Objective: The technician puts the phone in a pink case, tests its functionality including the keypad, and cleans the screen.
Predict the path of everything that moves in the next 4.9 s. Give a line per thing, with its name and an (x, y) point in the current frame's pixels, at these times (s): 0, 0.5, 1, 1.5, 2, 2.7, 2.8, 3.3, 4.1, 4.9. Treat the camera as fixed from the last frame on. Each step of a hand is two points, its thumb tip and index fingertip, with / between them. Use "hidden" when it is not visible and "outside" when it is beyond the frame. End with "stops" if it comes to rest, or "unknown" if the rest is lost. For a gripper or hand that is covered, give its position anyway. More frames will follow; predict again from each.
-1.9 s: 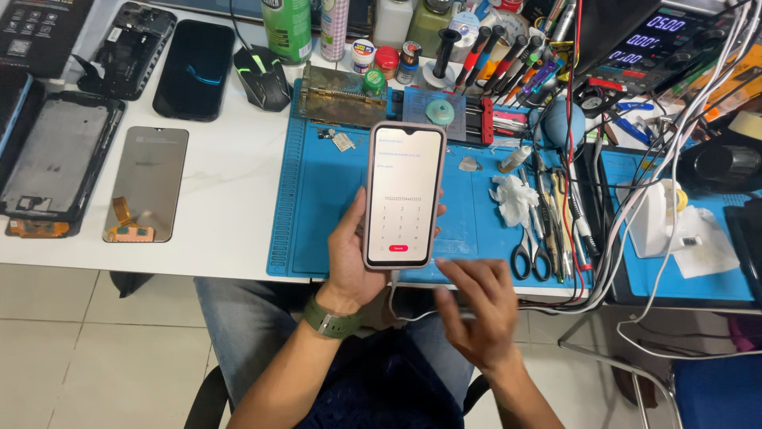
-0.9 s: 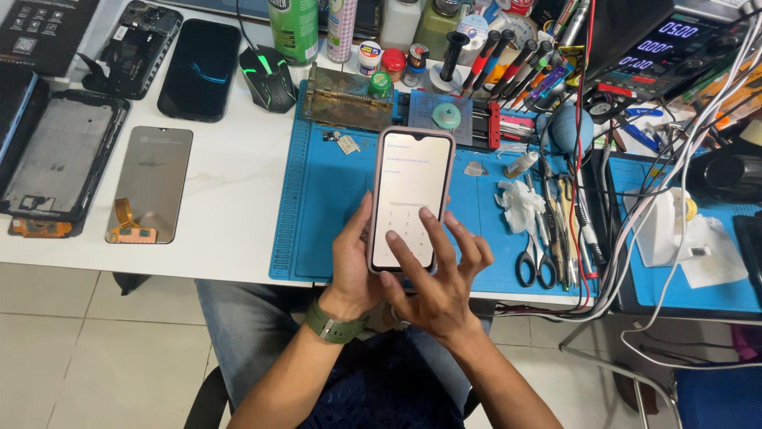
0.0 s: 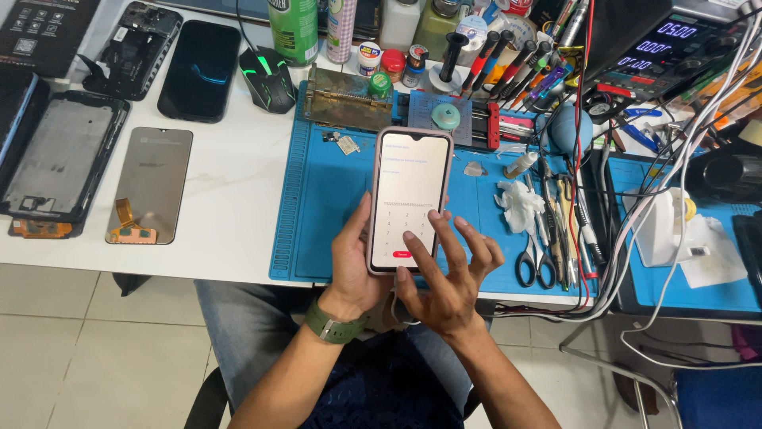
right hand: (402, 273)/(404, 243) (417, 272)/(415, 244) (419, 273)/(416, 246) (389, 283)/(388, 254) (403, 281)/(400, 252) (417, 279)/(412, 252) (420, 280)/(416, 254) (425, 297)/(417, 274) (403, 306)/(398, 280) (463, 271)/(458, 248)

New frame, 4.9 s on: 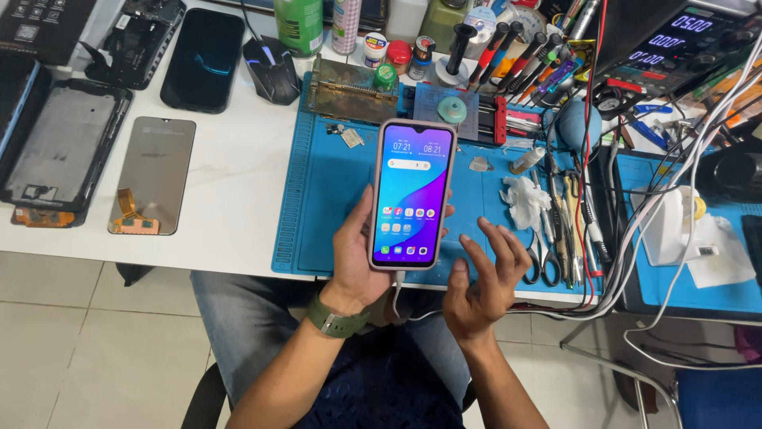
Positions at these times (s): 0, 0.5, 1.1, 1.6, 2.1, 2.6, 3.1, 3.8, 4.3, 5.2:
left hand: (372, 190)/(413, 178) (370, 191)/(414, 176) (376, 193)/(415, 182) (371, 201)/(405, 190) (371, 196)/(409, 187) (369, 200)/(405, 191) (371, 201)/(407, 191) (376, 201)/(413, 196) (373, 204)/(408, 196) (355, 196)/(434, 180)
right hand: (468, 266)/(462, 242) (445, 264)/(446, 240) (479, 166)/(476, 124) (437, 231)/(421, 202) (425, 265)/(404, 238) (436, 211)/(429, 173) (422, 261)/(411, 231) (408, 244)/(397, 217) (429, 238)/(422, 209) (449, 296)/(433, 289)

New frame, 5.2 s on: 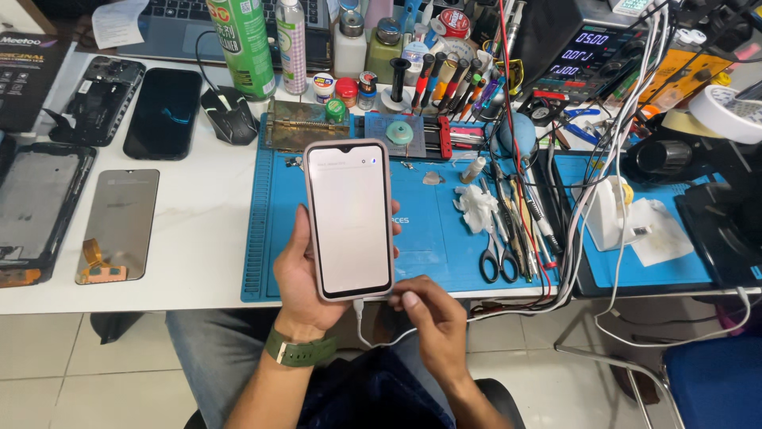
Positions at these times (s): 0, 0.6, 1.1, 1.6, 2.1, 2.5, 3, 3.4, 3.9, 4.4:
smartphone in a pink case: (350, 219) (366, 231) (365, 232) (373, 235) (373, 239) (374, 242) stops
left hand: (301, 214)/(375, 192) (312, 227)/(394, 206) (312, 230)/(392, 204) (322, 236)/(397, 215) (322, 241)/(399, 217) (322, 243)/(379, 223) (319, 241)/(395, 223) (324, 243)/(396, 222) stops
right hand: (408, 300)/(393, 295) (385, 314)/(387, 328) (378, 305)/(381, 313) (368, 309)/(381, 310) (411, 303)/(416, 294) (382, 331)/(422, 235) (409, 329)/(418, 267) (403, 334)/(400, 309) (386, 341)/(376, 323) (380, 344)/(371, 335)

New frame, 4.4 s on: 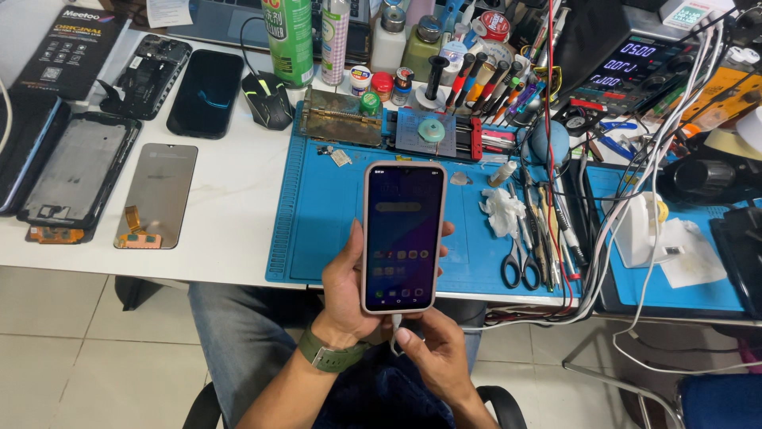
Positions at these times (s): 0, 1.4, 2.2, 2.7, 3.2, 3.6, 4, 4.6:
smartphone in a pink case: (402, 237) (411, 251) (413, 262) (401, 240) (402, 233) (397, 227) stops
left hand: (357, 229)/(433, 215) (399, 271)/(427, 235) (375, 250)/(431, 242) (367, 216)/(424, 220) (364, 220)/(428, 210) (361, 208)/(419, 206) (363, 203)/(417, 203) (364, 211)/(421, 204)
right hand: (400, 335)/(391, 327) (341, 360)/(319, 263) (360, 189)/(345, 134) (523, 114)/(506, 169) (588, 176)/(561, 225) (549, 183)/(527, 209) (499, 194)/(489, 197) (540, 197)/(526, 197)

